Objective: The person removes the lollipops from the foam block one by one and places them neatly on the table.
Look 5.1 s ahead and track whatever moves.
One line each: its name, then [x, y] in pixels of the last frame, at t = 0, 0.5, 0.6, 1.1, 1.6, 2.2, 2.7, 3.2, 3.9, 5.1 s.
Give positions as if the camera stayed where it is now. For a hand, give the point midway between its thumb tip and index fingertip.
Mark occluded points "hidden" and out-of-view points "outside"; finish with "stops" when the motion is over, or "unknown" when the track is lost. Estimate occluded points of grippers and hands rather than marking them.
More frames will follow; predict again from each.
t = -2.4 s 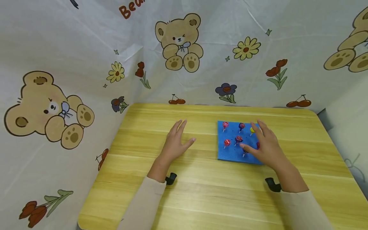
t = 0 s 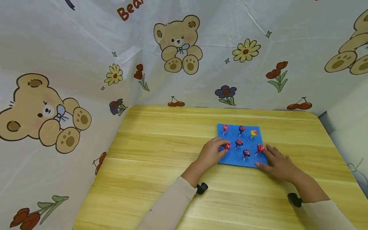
red and pink lollipop: [227, 146] [228, 145] [228, 144] [226, 142] [216, 138] stops
left hand: [232, 147] [232, 146] [232, 146] [230, 142] [221, 137] [218, 140] [218, 141] [218, 136] [216, 134] [234, 134]

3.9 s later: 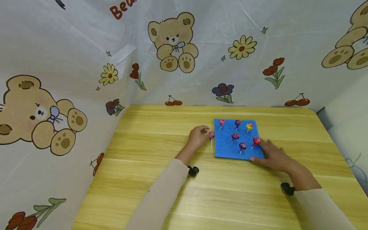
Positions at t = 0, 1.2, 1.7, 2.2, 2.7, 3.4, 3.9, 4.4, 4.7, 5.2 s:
purple lollipop: [235, 136] [235, 136] [234, 136] [234, 136] [235, 133] [229, 130] [216, 128] [207, 129] [204, 130] [205, 134]
left hand: [213, 132] [231, 132] [239, 135] [240, 137] [241, 134] [235, 131] [222, 128] [212, 128] [209, 130] [209, 133]

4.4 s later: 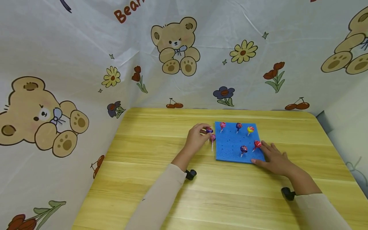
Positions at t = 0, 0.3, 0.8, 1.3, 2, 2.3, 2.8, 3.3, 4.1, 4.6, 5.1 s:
left hand: [213, 131] [210, 133] [210, 136] [210, 136] [211, 136] [210, 137] [210, 136] [207, 134] [210, 130] [223, 136] [238, 143]

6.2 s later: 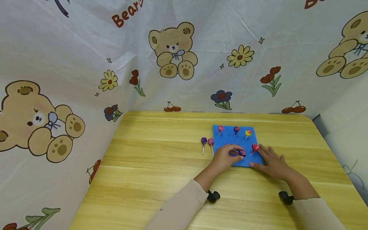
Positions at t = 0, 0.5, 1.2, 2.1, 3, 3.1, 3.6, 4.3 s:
purple lollipop: [242, 153] [242, 153] [242, 153] [244, 150] [227, 146] [222, 146] [207, 142] [196, 139]
left hand: [247, 154] [247, 154] [248, 154] [249, 151] [231, 146] [226, 145] [212, 141] [200, 138]

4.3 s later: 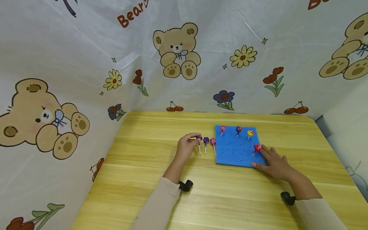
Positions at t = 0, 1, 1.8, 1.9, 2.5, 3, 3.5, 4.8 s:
left hand: [203, 137] [204, 139] [204, 139] [204, 139] [203, 138] [204, 135] [206, 135] [243, 145]

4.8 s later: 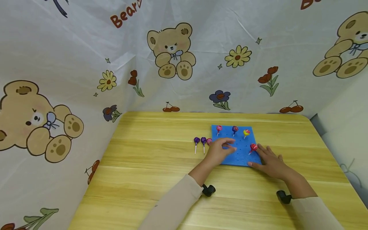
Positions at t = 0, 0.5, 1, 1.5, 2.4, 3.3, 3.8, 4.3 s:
red lollipop: [254, 148] [254, 148] [253, 147] [253, 147] [256, 147] [249, 144] [236, 142] [219, 137]
left hand: [239, 145] [253, 145] [259, 147] [259, 149] [261, 148] [255, 145] [243, 142] [224, 137]

